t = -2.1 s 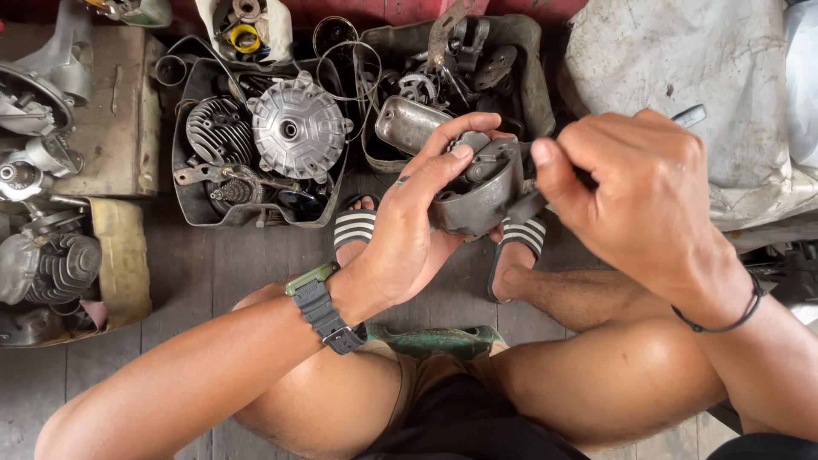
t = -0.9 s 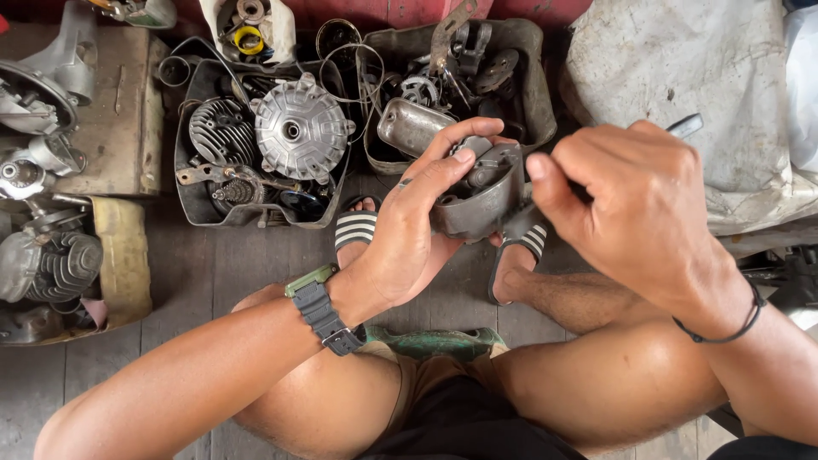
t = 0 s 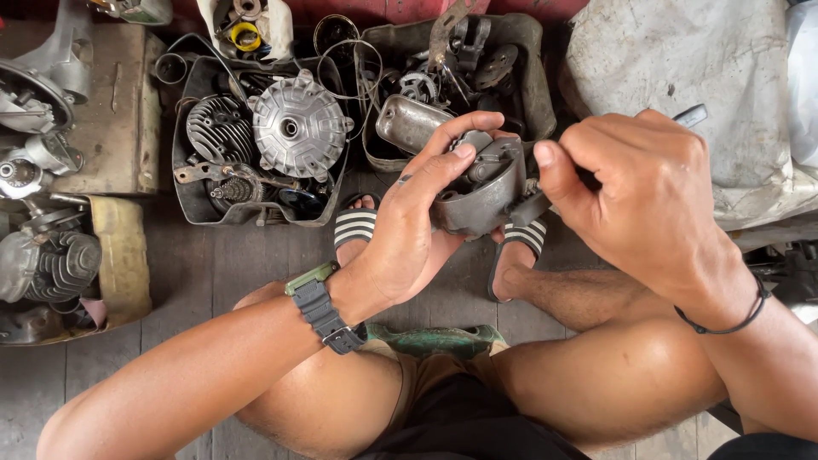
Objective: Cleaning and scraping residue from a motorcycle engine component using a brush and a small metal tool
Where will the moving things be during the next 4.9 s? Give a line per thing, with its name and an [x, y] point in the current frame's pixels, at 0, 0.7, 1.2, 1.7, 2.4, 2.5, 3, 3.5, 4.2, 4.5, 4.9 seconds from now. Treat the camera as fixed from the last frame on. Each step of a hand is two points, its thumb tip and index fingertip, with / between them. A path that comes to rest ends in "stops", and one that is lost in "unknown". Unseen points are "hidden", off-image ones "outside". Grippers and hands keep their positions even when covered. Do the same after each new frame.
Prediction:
gray metal engine housing: [481, 187] [481, 186] [481, 188] [481, 186] [478, 187] [478, 190] [476, 190] [465, 184] [442, 199] [472, 191] [479, 185]
flat metal scraper blade: [589, 178] [591, 178] [576, 202] [591, 175] [587, 178] [582, 193] [573, 196] [575, 185] [553, 193] [580, 193] [596, 158]
left hand: [470, 150]/[501, 120] [472, 148]/[504, 120] [473, 151]/[505, 120] [470, 149]/[503, 119] [468, 148]/[500, 120] [469, 152]/[502, 122] [468, 152]/[500, 121] [454, 148]/[489, 119] [423, 163]/[462, 133] [454, 148]/[498, 122] [466, 146]/[508, 122]
right hand: [541, 144]/[592, 190] [545, 144]/[596, 192] [529, 162]/[586, 206] [545, 142]/[596, 191] [538, 146]/[592, 192] [532, 157]/[588, 202] [531, 154]/[585, 203] [528, 149]/[581, 194] [509, 156]/[562, 202] [534, 146]/[588, 196] [551, 125]/[603, 178]

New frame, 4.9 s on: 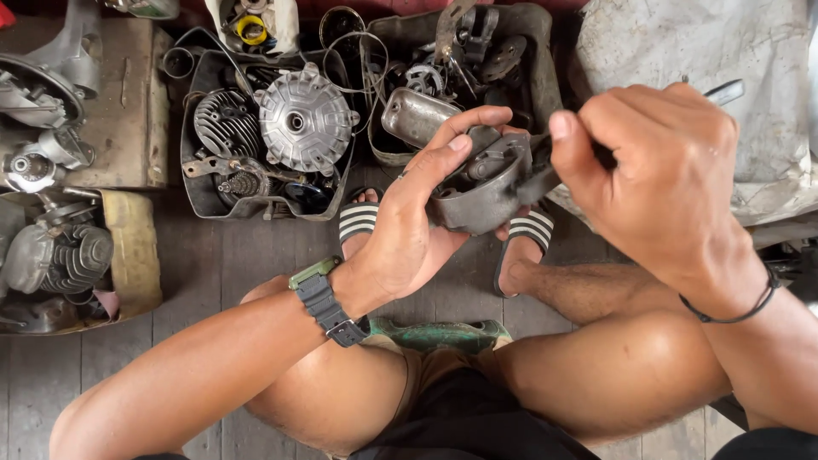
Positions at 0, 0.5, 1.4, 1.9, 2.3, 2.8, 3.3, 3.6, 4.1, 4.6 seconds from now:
gray metal engine housing: [483, 183] [489, 183] [491, 183] [499, 191] [501, 185] [513, 189] [525, 197] [505, 190] [463, 184] [465, 185]
flat metal scraper blade: [603, 156] [596, 178] [596, 182] [592, 199] [594, 193] [613, 172] [614, 176] [612, 159] [557, 185] [555, 190]
left hand: [470, 144]/[513, 119] [477, 144]/[515, 118] [480, 148]/[518, 118] [488, 151]/[524, 123] [491, 147]/[529, 121] [503, 151]/[536, 128] [512, 164]/[539, 134] [490, 163]/[517, 130] [451, 153]/[484, 123] [455, 150]/[487, 120]
right hand: [557, 122]/[611, 176] [554, 132]/[611, 185] [550, 138]/[608, 190] [544, 160]/[602, 206] [554, 153]/[614, 199] [567, 147]/[615, 188] [569, 159]/[610, 194] [561, 140]/[614, 186] [513, 150]/[567, 189] [512, 154]/[563, 194]

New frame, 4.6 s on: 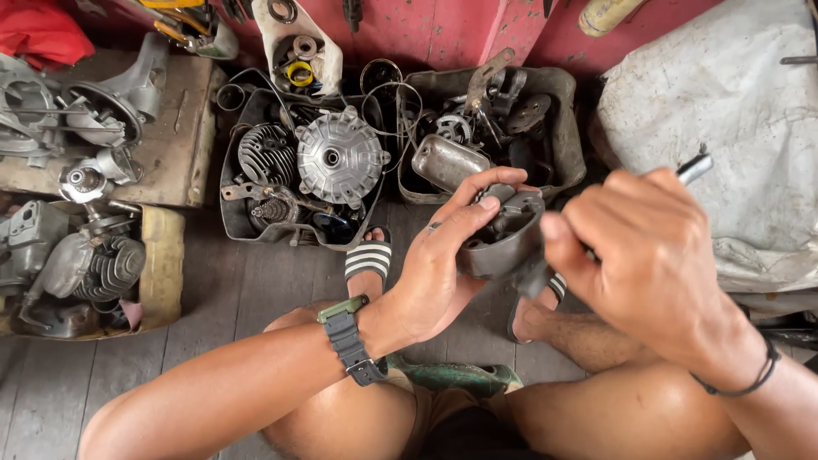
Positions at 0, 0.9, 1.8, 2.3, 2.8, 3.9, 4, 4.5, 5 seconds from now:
gray metal engine housing: [502, 234] [514, 229] [497, 217] [494, 214] [499, 219] [500, 219] [504, 223] [502, 220] [497, 221]
flat metal scraper blade: [589, 247] [615, 219] [578, 233] [581, 220] [595, 225] [598, 225] [593, 256] [593, 240] [593, 229]
left hand: [497, 202]/[526, 177] [509, 198]/[537, 174] [486, 182]/[511, 158] [485, 180]/[509, 158] [488, 184]/[514, 158] stops
right hand: [551, 211]/[595, 250] [577, 200]/[618, 238] [567, 233]/[554, 212] [552, 238]/[565, 206] [551, 239]/[569, 219] [551, 237]/[573, 217] [548, 254]/[563, 234] [547, 249]/[563, 228] [553, 238]/[570, 218]

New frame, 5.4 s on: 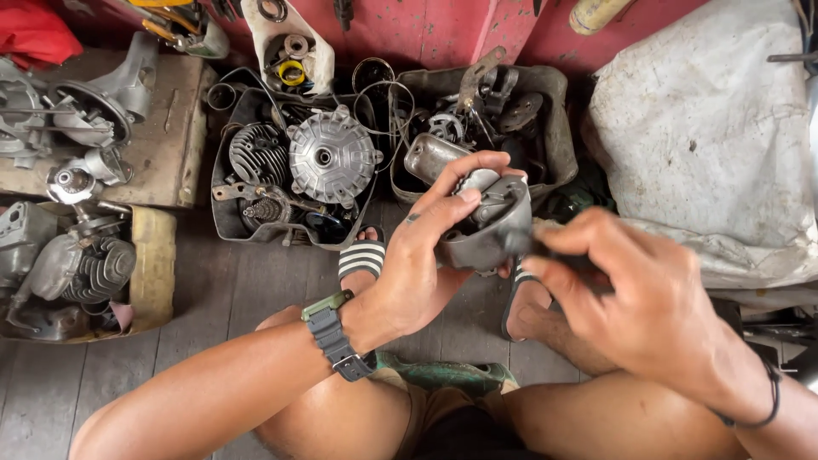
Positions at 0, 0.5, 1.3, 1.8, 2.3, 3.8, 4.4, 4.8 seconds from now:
flat metal scraper blade: [575, 262] [580, 226] [580, 246] [579, 254] [554, 242] [551, 244] [540, 225] [521, 245]
left hand: [476, 196]/[507, 163] [471, 191]/[501, 159] [485, 195]/[509, 172] [490, 193]/[510, 174] [486, 190]/[492, 174] [486, 189]/[482, 170] stops
right hand: [537, 262]/[553, 242] [539, 243]/[557, 222] [537, 245]/[540, 226] [542, 242]/[541, 227] [532, 238]/[538, 229] [526, 245]/[537, 228] [527, 238]/[543, 227] [523, 248]/[532, 236]

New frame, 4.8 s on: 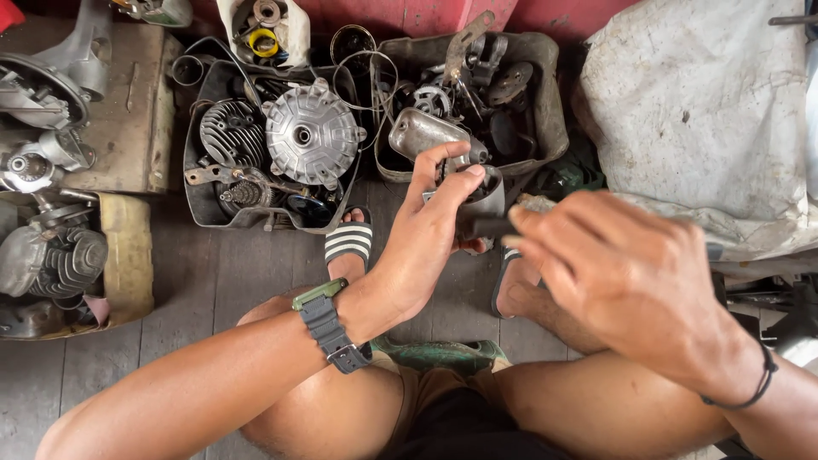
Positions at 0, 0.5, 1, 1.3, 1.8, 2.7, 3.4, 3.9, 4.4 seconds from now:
flat metal scraper blade: [514, 230] [521, 220] [530, 205] [526, 211] [527, 205] [515, 222] [526, 210] [519, 223] [513, 231]
right hand: [516, 234]/[525, 220] [513, 228]/[529, 218] [515, 225]/[534, 211] [516, 225]/[531, 212] [515, 228]/[533, 212] [515, 228]/[531, 222] [527, 218]/[538, 210] [526, 225]/[534, 213] [521, 231]/[531, 223]

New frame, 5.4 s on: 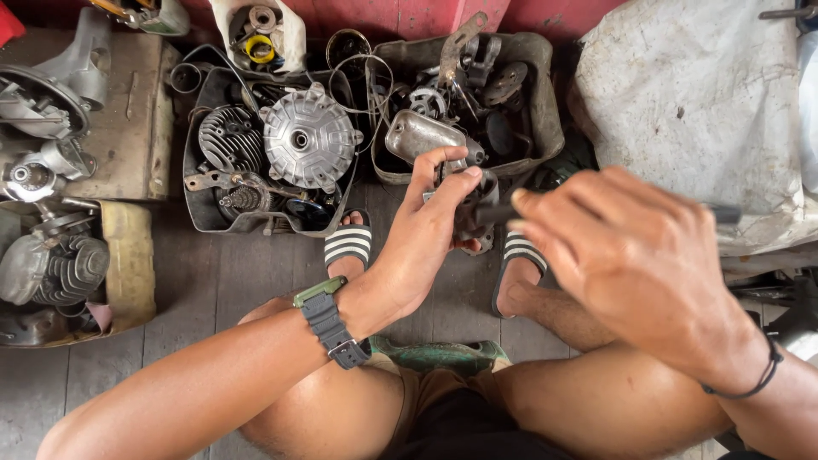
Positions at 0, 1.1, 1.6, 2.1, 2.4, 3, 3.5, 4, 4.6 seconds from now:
flat metal scraper blade: [514, 213] [517, 209] [503, 228] [503, 232] [501, 231] [502, 233] [508, 221] [514, 212] [515, 213]

